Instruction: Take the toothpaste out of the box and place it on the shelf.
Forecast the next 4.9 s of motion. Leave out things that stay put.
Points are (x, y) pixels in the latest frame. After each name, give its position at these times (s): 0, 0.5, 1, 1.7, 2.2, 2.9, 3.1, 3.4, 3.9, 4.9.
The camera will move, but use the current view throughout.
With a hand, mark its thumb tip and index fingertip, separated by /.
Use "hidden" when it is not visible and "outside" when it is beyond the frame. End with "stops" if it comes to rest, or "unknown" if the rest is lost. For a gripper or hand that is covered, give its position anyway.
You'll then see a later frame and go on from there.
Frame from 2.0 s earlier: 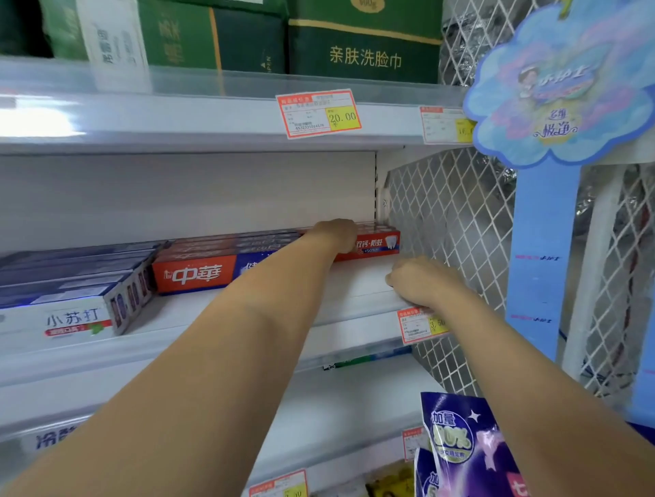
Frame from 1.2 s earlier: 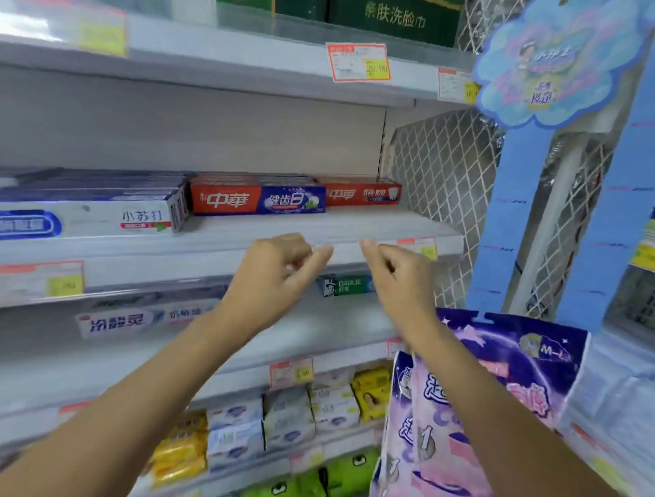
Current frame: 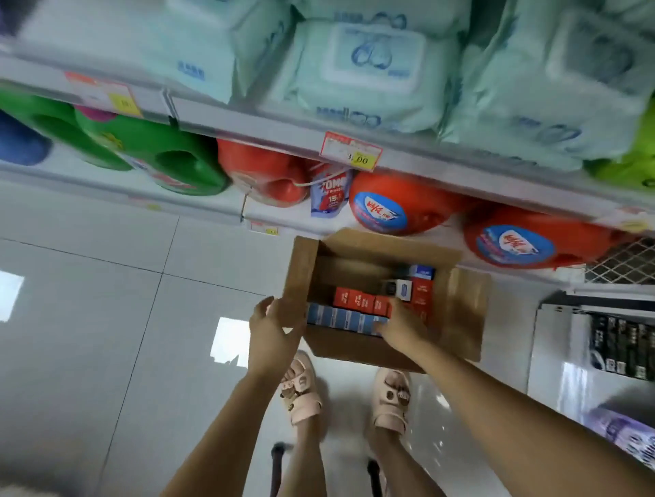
red toothpaste boxes: (348, 298) hidden hidden (390, 342) hidden hidden hidden hidden hidden hidden
red toothpaste boxes: (372, 304) hidden hidden (389, 305) outside hidden hidden hidden hidden hidden
open cardboard box: (379, 300) (373, 298) (374, 296) (389, 310) stops
left hand: (301, 320)/(289, 302) (284, 313)/(289, 303) (277, 325)/(289, 305) (347, 359)/(359, 366) unknown
right hand: (370, 325)/(380, 306) (322, 293)/(344, 287) (318, 296)/(330, 290) (410, 332)/(421, 313) unknown

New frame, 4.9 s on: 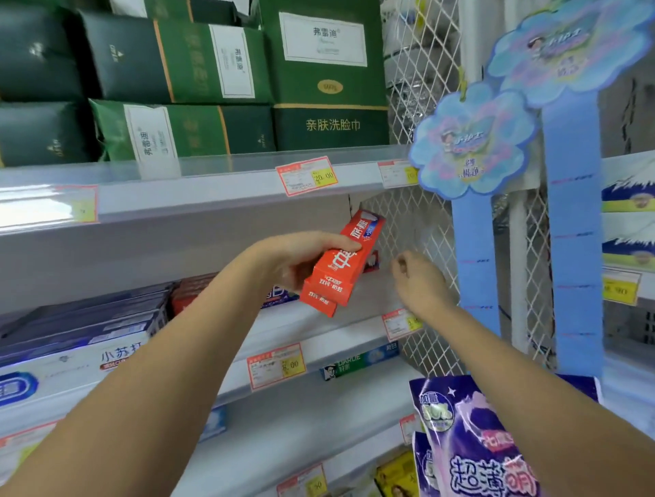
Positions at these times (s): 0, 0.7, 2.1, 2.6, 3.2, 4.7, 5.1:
red toothpaste boxes: (343, 261) (360, 260) (356, 272) (294, 348) stops
left hand: (362, 250)/(355, 267) (361, 271)/(352, 242) (356, 262)/(347, 264) outside outside outside outside
right hand: (395, 261)/(395, 271) (405, 276)/(398, 292) (403, 275)/(402, 292) outside outside outside outside

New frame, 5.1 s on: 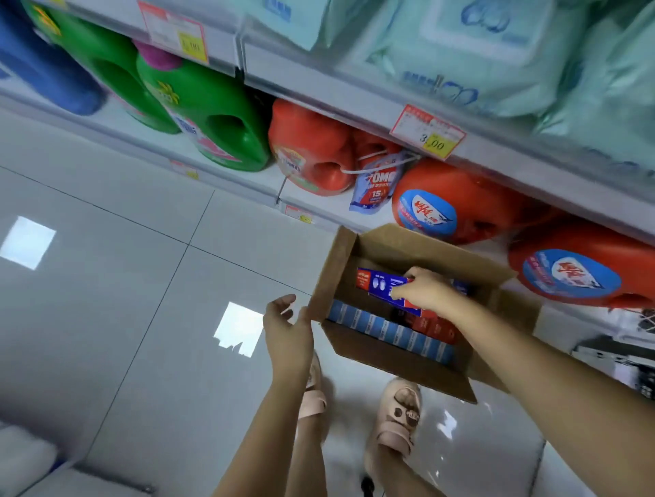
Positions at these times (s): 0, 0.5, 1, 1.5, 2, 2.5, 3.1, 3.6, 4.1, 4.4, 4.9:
blue and red toothpaste boxes: (394, 290) outside hidden hidden hidden hidden hidden hidden hidden hidden hidden
left hand: (301, 303)/(292, 294) (617, 371)/(599, 377) unknown
right hand: (389, 292)/(404, 279) outside unknown

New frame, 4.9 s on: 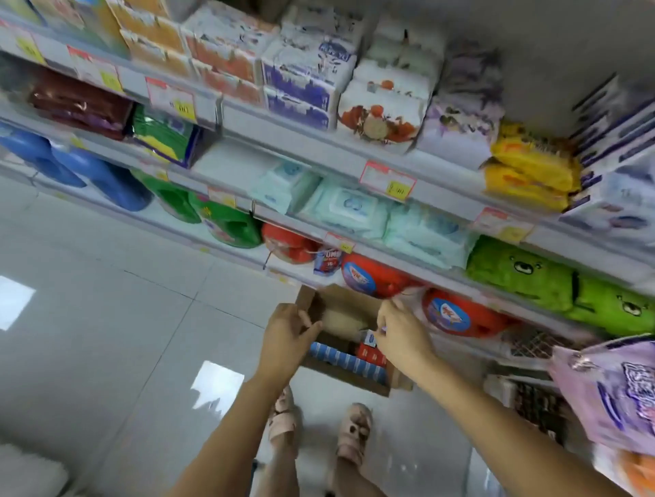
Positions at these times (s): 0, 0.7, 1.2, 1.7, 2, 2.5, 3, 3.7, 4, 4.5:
white toothpaste box with blue oval: (369, 337) (369, 337) (369, 337) (369, 337) (369, 337) (369, 337) (369, 337) (369, 337) (369, 337) (348, 331)
left hand: (320, 324)/(309, 330) (308, 362)/(309, 346) (311, 368)/(310, 353) (312, 367)/(311, 352) (312, 367)/(312, 352) (313, 367)/(313, 353) (313, 366)/(313, 353) (316, 368)/(316, 354) (316, 368)/(316, 354) (307, 359)/(308, 357)
right hand: (379, 327)/(381, 325) (352, 351)/(369, 353) (351, 348)/(383, 356) (343, 346)/(373, 352) (353, 340)/(381, 353) (350, 351)/(379, 350) (349, 342)/(377, 350) (358, 343)/(381, 353) (360, 342)/(383, 351) (343, 333)/(354, 334)

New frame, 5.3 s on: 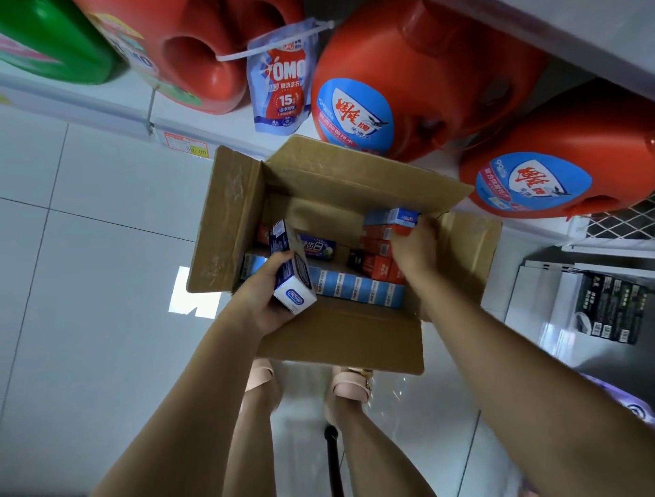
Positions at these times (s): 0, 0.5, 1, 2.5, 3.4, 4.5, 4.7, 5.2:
left hand: (298, 253)/(307, 262) (281, 257)/(300, 264) (280, 260)/(298, 266) unknown
right hand: (395, 226)/(410, 218) (383, 215)/(393, 222) (380, 209)/(390, 213) unknown

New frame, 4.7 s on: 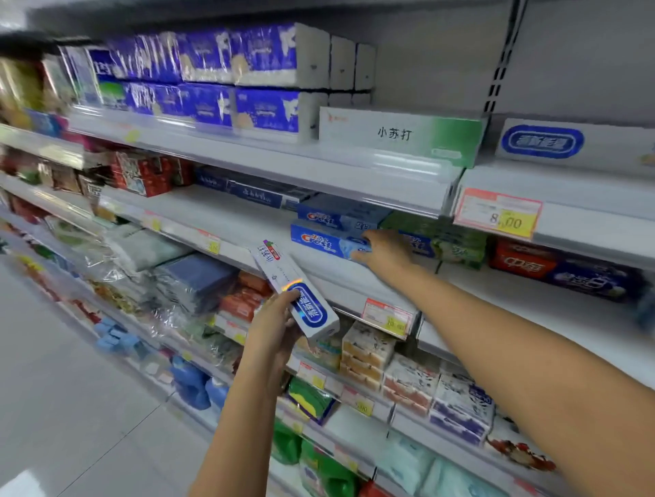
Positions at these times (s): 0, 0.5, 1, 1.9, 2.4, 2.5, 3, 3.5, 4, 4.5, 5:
white toothpaste box with blue oval: (295, 289) (285, 288) (291, 289) outside hidden hidden outside outside outside outside hidden
blue Crest toothpaste box: (330, 242) (322, 226) (321, 224) (341, 228) (341, 228) (341, 228) (341, 228) (341, 228) (341, 228) (341, 228) hidden
left hand: (301, 294)/(303, 293) (290, 293)/(292, 287) (296, 295)/(297, 289) outside outside outside outside outside outside outside outside
right hand: (351, 253)/(364, 243) (342, 232)/(356, 217) (341, 231)/(357, 205) outside unknown

